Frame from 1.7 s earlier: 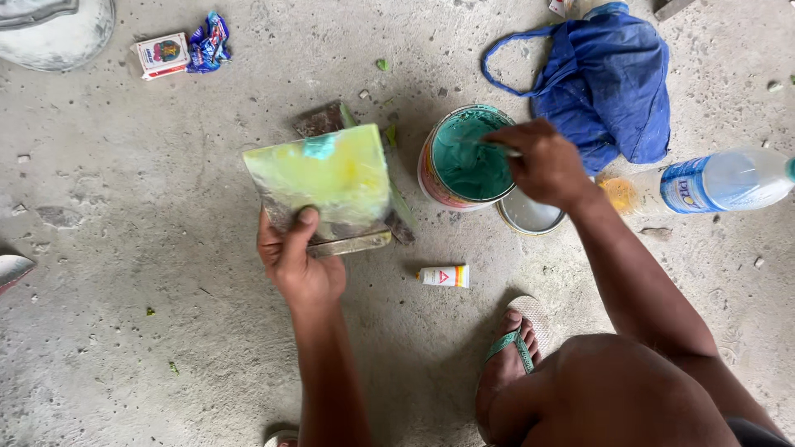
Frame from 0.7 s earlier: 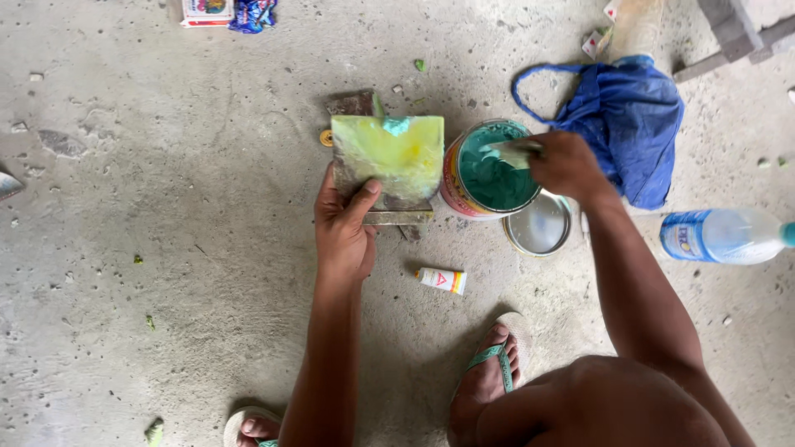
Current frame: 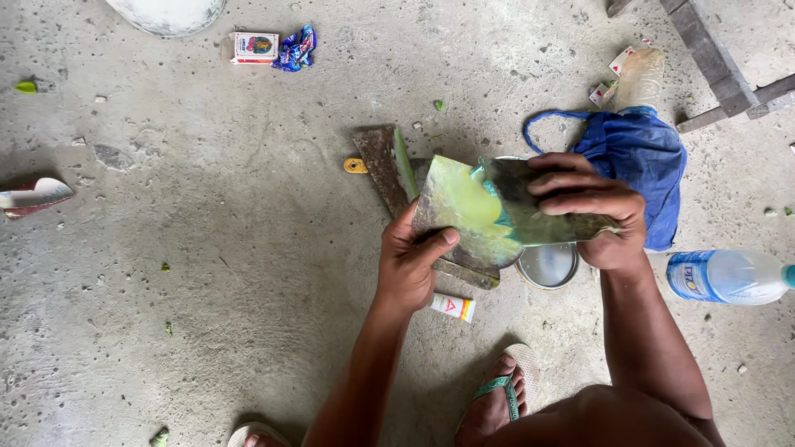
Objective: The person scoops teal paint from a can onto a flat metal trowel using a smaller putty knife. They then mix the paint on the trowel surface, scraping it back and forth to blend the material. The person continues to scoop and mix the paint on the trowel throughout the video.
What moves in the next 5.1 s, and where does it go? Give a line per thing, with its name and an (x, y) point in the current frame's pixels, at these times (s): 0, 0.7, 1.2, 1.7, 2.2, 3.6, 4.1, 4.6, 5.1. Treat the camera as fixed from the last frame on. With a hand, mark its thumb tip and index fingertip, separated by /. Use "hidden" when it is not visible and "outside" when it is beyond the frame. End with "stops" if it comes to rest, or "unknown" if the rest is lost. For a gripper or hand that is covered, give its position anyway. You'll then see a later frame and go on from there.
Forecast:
wide yellow-green stained metal trowel: (466, 220) (456, 216) (449, 212) (446, 211) (456, 217) (441, 217) (449, 220) stops
smaller putty knife with cloth-wrapped grip: (540, 202) (551, 166) (544, 187) (532, 216) (538, 198) (564, 192) (557, 200) (546, 223) (524, 238)
left hand: (454, 234)/(441, 198) (442, 231)/(431, 192) (435, 226)/(429, 196) (431, 224)/(425, 196) (442, 226)/(426, 187) (424, 231)/(403, 189) (436, 234)/(421, 189) (437, 232)/(425, 191) (432, 234)/(422, 199)
right hand: (585, 243)/(544, 212) (567, 174)/(542, 170) (549, 197)/(539, 181) (532, 218)/(507, 206) (547, 216)/(552, 200) (566, 213)/(584, 176) (558, 219)/(574, 191) (553, 228)/(548, 217) (520, 235)/(498, 227)

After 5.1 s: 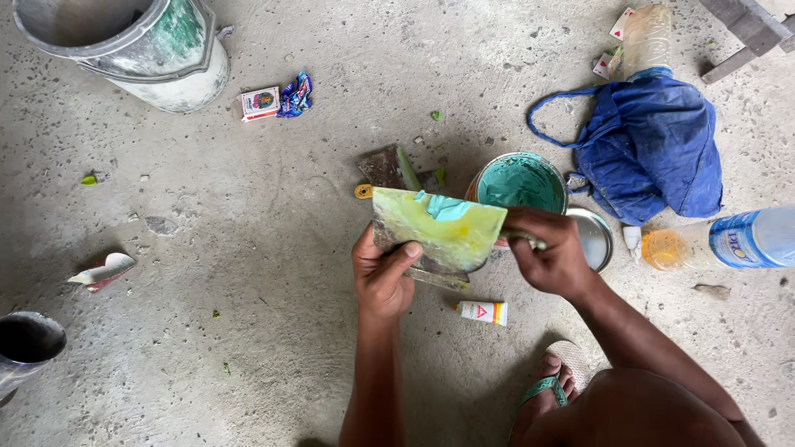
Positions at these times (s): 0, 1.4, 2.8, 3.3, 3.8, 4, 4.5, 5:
wide yellow-green stained metal trowel: (436, 233) (477, 226) (442, 218) (446, 209) (468, 226) (466, 240) (450, 286) (467, 232)
smaller putty knife with cloth-wrapped grip: (519, 235) (600, 199) (535, 183) (526, 195) (514, 205) (519, 193) (487, 220) (535, 198)
left hand: (421, 247)/(408, 216) (462, 239)/(454, 189) (434, 235)/(398, 201) (445, 233)/(428, 199) (468, 251)/(462, 205) (464, 255)/(462, 227) (453, 248)/(465, 275) (447, 240)/(437, 202)
right hand: (515, 232)/(490, 228) (581, 170)/(557, 162) (546, 177)/(542, 172) (524, 187)/(541, 184) (512, 197)/(533, 185) (529, 191)/(546, 172) (488, 208)/(501, 177) (563, 228)/(560, 220)

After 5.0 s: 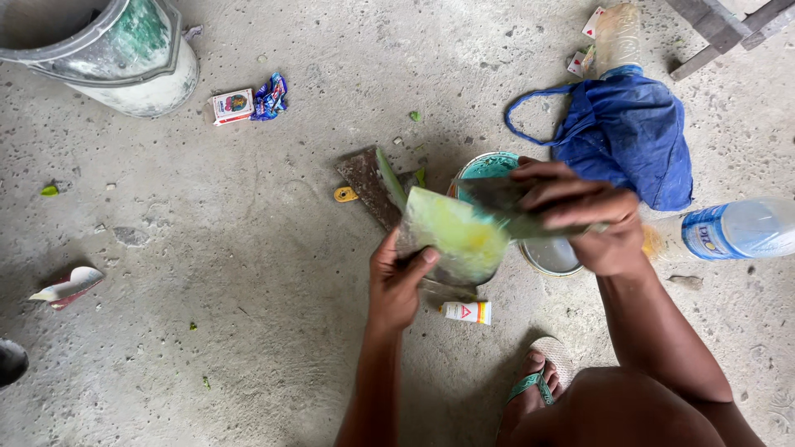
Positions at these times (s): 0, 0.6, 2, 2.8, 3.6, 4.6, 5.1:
wide yellow-green stained metal trowel: (453, 241) (424, 234) (452, 238) (442, 243) (431, 243) (436, 246) (434, 233)
smaller putty knife with cloth-wrapped grip: (522, 207) (539, 171) (511, 211) (517, 176) (514, 218) (546, 216) (576, 207)
left hand: (434, 251)/(422, 212) (412, 254)/(399, 228) (440, 253)/(426, 222) (426, 259)/(406, 220) (411, 256)/(404, 225) (422, 262)/(411, 232) (419, 253)/(413, 222)
right hand: (551, 237)/(548, 230) (552, 181)/(528, 166) (564, 238)/(530, 224) (535, 185)/(515, 176) (545, 228)/(514, 218) (568, 227)/(553, 212) (578, 206)/(558, 156)

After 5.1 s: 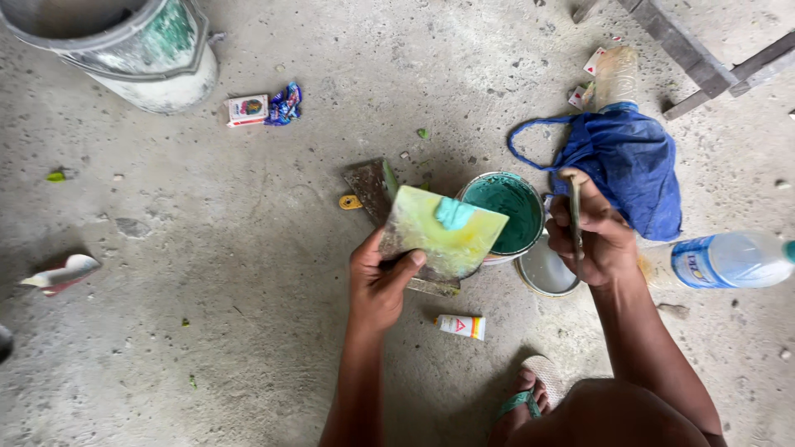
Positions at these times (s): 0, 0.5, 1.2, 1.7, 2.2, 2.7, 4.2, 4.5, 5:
wide yellow-green stained metal trowel: (441, 237) (495, 259) (433, 218) (446, 223) (447, 242) (473, 263) (440, 256) (447, 265) (429, 248)
smaller putty knife with cloth-wrapped grip: (575, 223) (547, 241) (568, 257) (512, 270) (578, 225) (525, 250) (497, 258) (502, 271) (495, 250)
left hand: (425, 256)/(422, 226) (468, 273)/(478, 242) (440, 251)/(443, 245) (456, 247)/(465, 255) (437, 252)/(396, 200) (450, 271)/(455, 249) (428, 252)/(420, 230) (431, 263)/(428, 245) (414, 252)/(413, 234)
right hand: (577, 222)/(560, 175) (531, 222)/(523, 190) (521, 229)/(510, 225) (492, 230)/(481, 238) (547, 199)/(523, 193) (497, 243)/(475, 231) (496, 260)/(498, 270) (488, 270)/(508, 282) (499, 270)/(500, 268)

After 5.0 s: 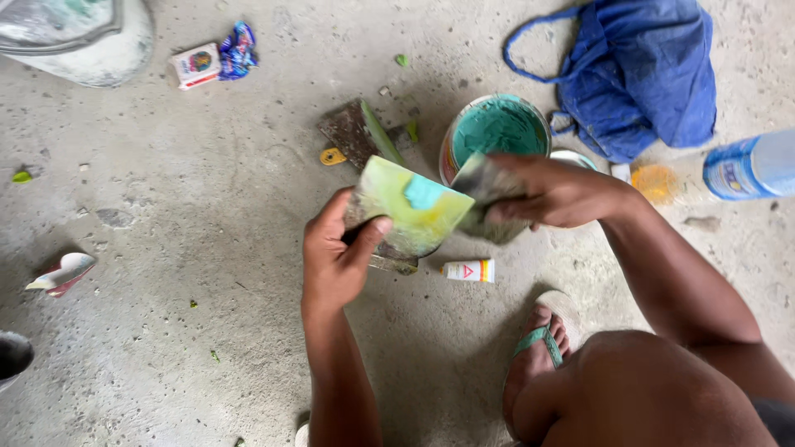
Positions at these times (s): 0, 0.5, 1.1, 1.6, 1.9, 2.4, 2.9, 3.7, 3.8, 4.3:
wide yellow-green stained metal trowel: (406, 211) (401, 205) (393, 201) (395, 204) (489, 210) (396, 184) (389, 188) (398, 190) (398, 193) (404, 191)
smaller putty knife with cloth-wrapped grip: (489, 196) (494, 174) (476, 189) (490, 123) (424, 163) (333, 163) (332, 169) (347, 171) (353, 174) (364, 173)
small white and orange hardener tube: (468, 271) (468, 271) (468, 271) (468, 271) (468, 271) (459, 267) (478, 193) (445, 172) stops
left hand: (389, 218)/(385, 197) (384, 212)/(375, 189) (374, 206)/(361, 178) (382, 215)/(352, 191) (460, 218)/(447, 182) (397, 201)/(362, 172) (391, 202)/(371, 181) (396, 208)/(375, 186) (396, 211)/(375, 188) (400, 212)/(385, 187)
right hand: (496, 219)/(498, 216) (502, 184)/(498, 179) (482, 194)/(457, 197) (507, 157)/(492, 123) (481, 188)/(483, 131) (464, 279)/(455, 259) (474, 198)/(455, 189) (445, 167)/(446, 174) (445, 168)/(446, 178) (444, 171)/(450, 185)

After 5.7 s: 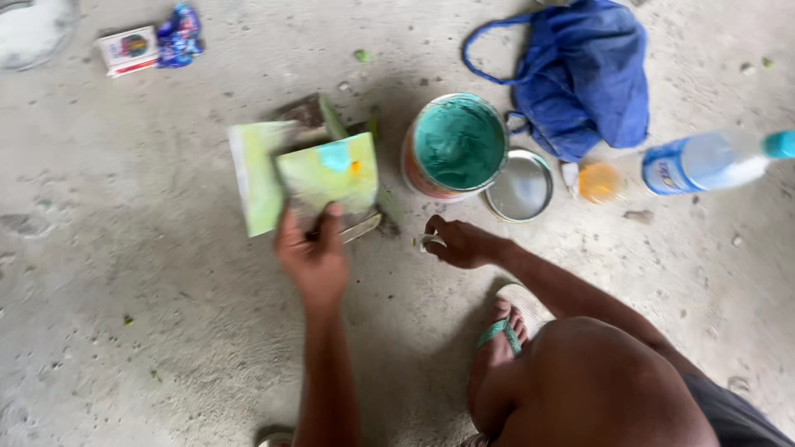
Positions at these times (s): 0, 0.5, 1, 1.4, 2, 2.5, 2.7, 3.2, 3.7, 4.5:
wide yellow-green stained metal trowel: (330, 186) (351, 182) (349, 184) (357, 190) (441, 229) (409, 220) (389, 216) (348, 184) (385, 188) (393, 200)
smaller putty knife with cloth-wrapped grip: (263, 171) (288, 163) (290, 155) (294, 162) (413, 168) (479, 149) (480, 206) (469, 168) (453, 162) (448, 168)
small white and orange hardener tube: (431, 241) (451, 247) stops
round metal can lid with yellow rim: (518, 186) (528, 189) (480, 131) (450, 139) (456, 136) stops
left hand: (336, 207)/(323, 192) (354, 202)/(320, 175) (350, 195)/(313, 164) (352, 203)/(319, 168) (422, 256)/(420, 208) (389, 237)/(375, 192) (368, 229)/(346, 189) (360, 208)/(329, 178) (389, 221)/(375, 190) (395, 222)/(379, 188)
right hand: (430, 246)/(433, 238) (560, 201)/(565, 204) (472, 168)/(463, 174) (444, 183)/(437, 181) (466, 169)/(452, 144) (497, 159)/(487, 139) (475, 213)/(465, 201) (478, 177)/(495, 146) (454, 152)/(467, 140) (473, 176)/(452, 201)

